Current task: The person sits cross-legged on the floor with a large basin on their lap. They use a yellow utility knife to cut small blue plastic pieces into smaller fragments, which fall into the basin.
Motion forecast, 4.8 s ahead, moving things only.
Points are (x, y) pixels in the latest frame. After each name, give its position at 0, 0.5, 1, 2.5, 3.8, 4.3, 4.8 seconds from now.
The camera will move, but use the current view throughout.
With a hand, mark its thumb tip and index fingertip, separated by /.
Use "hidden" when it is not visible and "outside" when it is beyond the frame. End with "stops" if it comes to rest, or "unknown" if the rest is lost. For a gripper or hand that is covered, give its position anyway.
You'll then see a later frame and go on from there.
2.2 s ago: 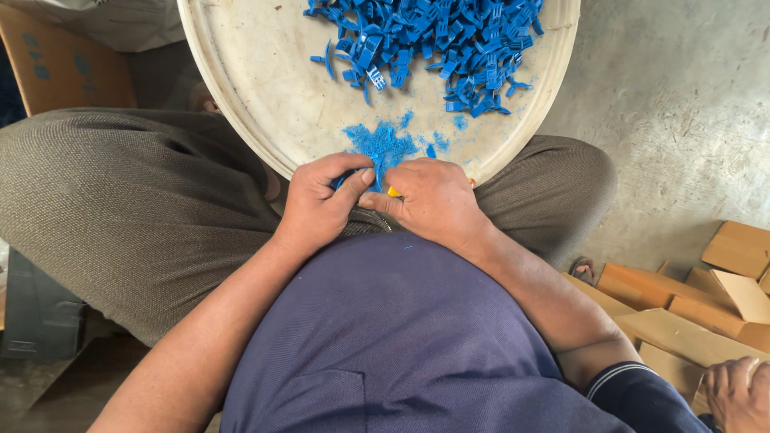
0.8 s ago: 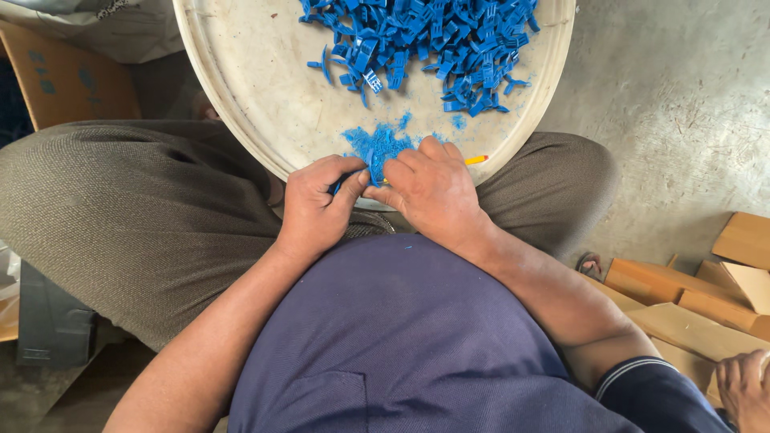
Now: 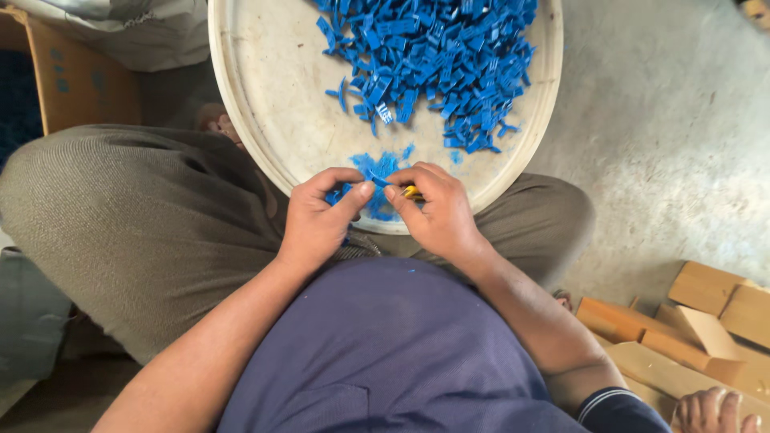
yellow utility knife: (411, 192) (417, 131) (391, 133) (395, 196) (408, 190) (410, 185) (405, 195)
small blue plastic clip: (378, 182) (345, 182) hidden hidden hidden hidden hidden
handful of blue plastic clips: (337, 195) (342, 208) outside hidden hidden hidden hidden
small blue plastic clip: (385, 113) (391, 118) hidden (378, 202) (373, 191) (381, 198) (380, 197)
left hand: (368, 189)/(366, 184) (365, 187)/(363, 178) outside (372, 197)/(380, 206) (364, 171)/(372, 173) (375, 186)/(380, 194) (377, 184)/(382, 193)
right hand: (389, 193)/(391, 183) (397, 131)/(396, 117) (391, 140)/(375, 128) (365, 214)/(401, 201) (382, 203)/(394, 187) (383, 208)/(412, 189) (378, 205)/(410, 200)

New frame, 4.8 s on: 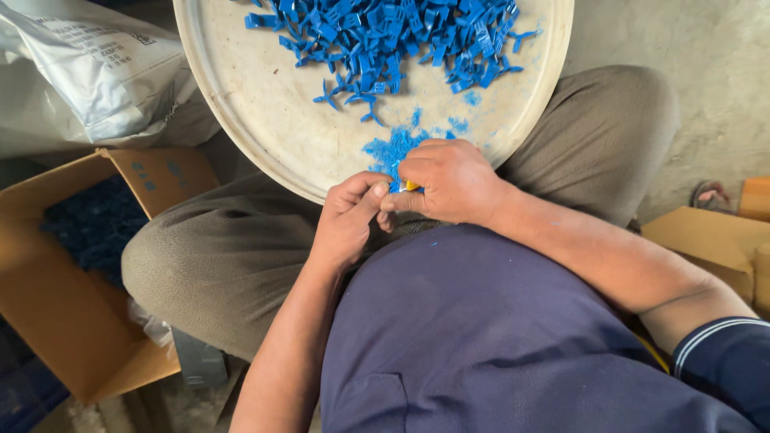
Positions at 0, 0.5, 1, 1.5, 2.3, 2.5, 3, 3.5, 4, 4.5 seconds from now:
yellow utility knife: (411, 184) (406, 191) (410, 187) (398, 180) (398, 199) (399, 190) (431, 168) (430, 172) (437, 168) (399, 156)
small blue plastic clip: (398, 188) (400, 197) (386, 188) (381, 185) (382, 194) (379, 191) (378, 187) (376, 189) (376, 186) (337, 177)
left hand: (382, 183)/(394, 187) (386, 193)/(401, 197) (378, 188)/(391, 191) (366, 189)/(377, 181) (372, 193)/(374, 185) (367, 190)/(370, 182) (368, 191)/(366, 180) (367, 192)/(366, 183) (365, 192)/(364, 182) (327, 178)/(332, 170)
right hand: (385, 208)/(421, 186) (382, 220)/(418, 191) (382, 203)/(403, 189) (379, 219)/(387, 177) (371, 223)/(409, 198) (370, 220)/(404, 192) (379, 214)/(390, 181) (379, 214)/(395, 189) (378, 211)/(402, 194) (375, 166)/(372, 148)

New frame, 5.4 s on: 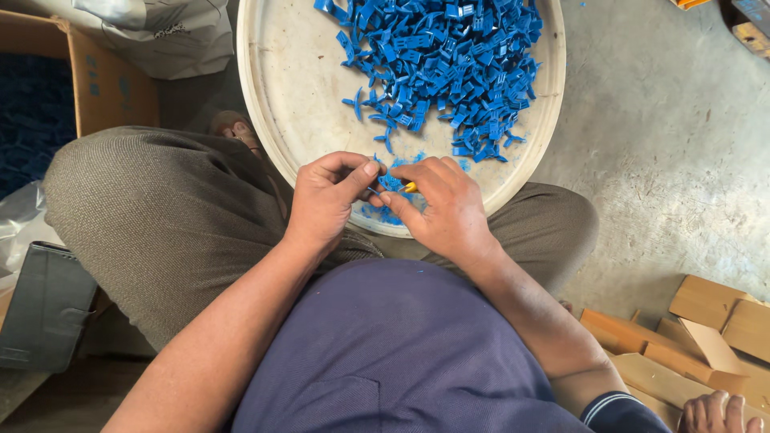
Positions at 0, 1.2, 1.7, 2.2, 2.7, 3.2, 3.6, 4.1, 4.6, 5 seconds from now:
yellow utility knife: (410, 188) (409, 197) (403, 198) (405, 199) (411, 202) (410, 207) (415, 201) (426, 193) (405, 196) (402, 204)
small blue plastic clip: (385, 140) (352, 173) (385, 204) (390, 203) (394, 203) (396, 206) (391, 196) (390, 191) (390, 199) (391, 199)
left hand: (372, 165)/(378, 169) (349, 166)/(366, 172) (373, 197)/(380, 201) (381, 199)/(385, 205) (387, 200)/(392, 205) (388, 202)/(395, 206) (387, 194)/(393, 197) (382, 188)/(389, 185) stops
right hand: (387, 199)/(399, 176) (396, 202)/(396, 190) (378, 219)/(400, 199) (381, 222)/(412, 205) (383, 215)/(413, 207) (383, 217)/(416, 213) (388, 211)/(410, 203) (393, 205)/(408, 182) (376, 219)/(409, 199) (377, 216)/(409, 210)

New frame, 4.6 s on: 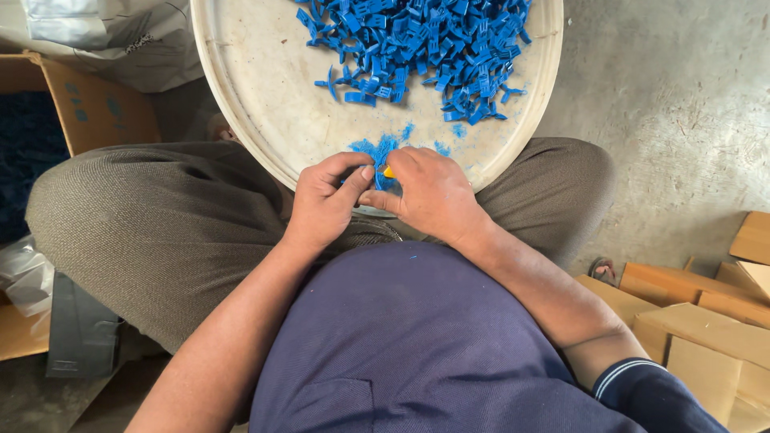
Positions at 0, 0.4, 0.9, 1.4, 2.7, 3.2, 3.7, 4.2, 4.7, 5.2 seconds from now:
yellow utility knife: (390, 172) (390, 181) (434, 166) (434, 167) (396, 197) (413, 169) (403, 182) (405, 186) (415, 172) (427, 174)
small blue plastic clip: (379, 178) (380, 178) (375, 169) (377, 169) (373, 184) (386, 176) (392, 189) (393, 186) (381, 189) (388, 173)
left hand: (369, 172)/(372, 166) (370, 171)/(372, 166) (368, 170)/(370, 162) (369, 169)/(369, 160) (367, 169)/(373, 170) (374, 177)/(384, 178) (381, 185)/(390, 193) (381, 183)/(390, 192) (371, 177)/(374, 183) (374, 179)/(395, 178)
right hand: (363, 202)/(396, 175) (363, 199)/(401, 187) (370, 195)/(397, 167) (372, 196)/(395, 169) (377, 201)/(374, 175) (380, 196)/(393, 165) (373, 208)/(406, 184) (375, 208)/(413, 188) (388, 185)/(384, 170) (402, 154)/(406, 163)

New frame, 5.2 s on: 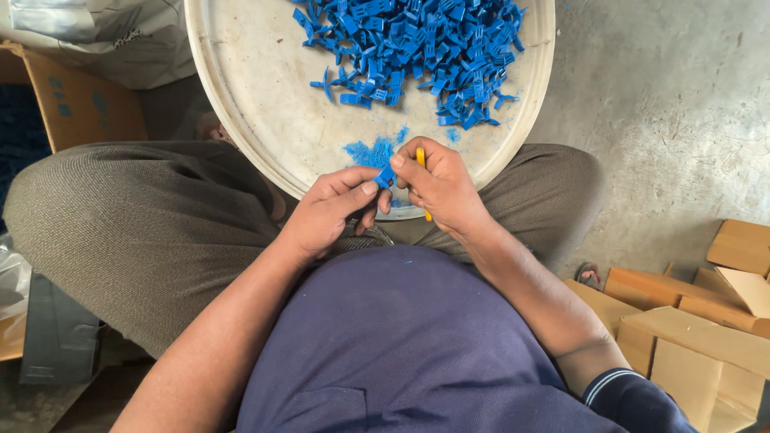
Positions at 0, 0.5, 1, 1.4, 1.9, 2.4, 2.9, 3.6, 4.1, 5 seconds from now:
yellow utility knife: (423, 180) (422, 184) (422, 171) (409, 178) (401, 186) (416, 173) (381, 111) (364, 112) (366, 146) (418, 136)
small blue plastic clip: (385, 178) (386, 173) (384, 178) (381, 176) (378, 175) (386, 173) (299, 157) hidden hidden hidden
small blue plastic clip: hidden hidden hidden hidden hidden hidden hidden (330, 124) (328, 158) (392, 154)
left hand: (371, 184)/(392, 183) (372, 181)/(389, 193) (370, 176)/(381, 195) (375, 180)/(386, 194) (380, 188)/(379, 196) (371, 182)/(375, 190) (321, 143)/(313, 131) (283, 112)/(296, 122) (314, 137)/(324, 143) (382, 146)/(387, 151)
right hand: (399, 160)/(403, 169) (397, 159)/(400, 174) (395, 173)/(390, 163) (380, 188)/(383, 166) (380, 183)/(386, 168) (394, 172)/(394, 163) (339, 111)/(333, 90) (338, 129)/(344, 118) (347, 159)/(345, 135) (385, 172)/(406, 139)

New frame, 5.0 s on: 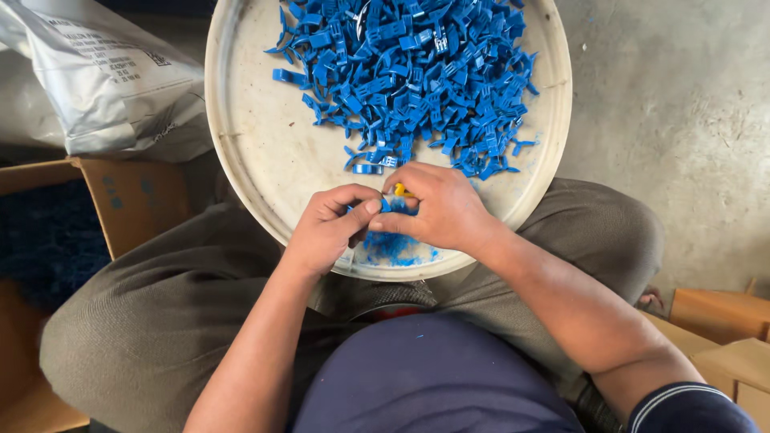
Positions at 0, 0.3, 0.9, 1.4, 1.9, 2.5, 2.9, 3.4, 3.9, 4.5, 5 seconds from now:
yellow utility knife: (401, 190) (403, 205) (400, 208) (408, 208) (421, 189) (420, 190) (416, 198) stops
small blue plastic clip: (387, 206) (393, 215) (392, 215) (396, 204) (386, 185) (399, 202) (402, 206) stops
left hand: (376, 201)/(383, 203) (384, 212)/(391, 216) (382, 211)/(390, 216) (383, 202)/(391, 206) (387, 191)/(391, 183) (390, 200)/(395, 200) (393, 204)/(396, 207) stops
right hand: (374, 226)/(393, 193) (380, 233)/(414, 212) (377, 230)/(410, 213) (377, 215)/(416, 209) (401, 197)/(406, 202) (398, 217)/(422, 191) (394, 221)/(421, 201) (392, 221)/(427, 204) (390, 225)/(425, 208) stops

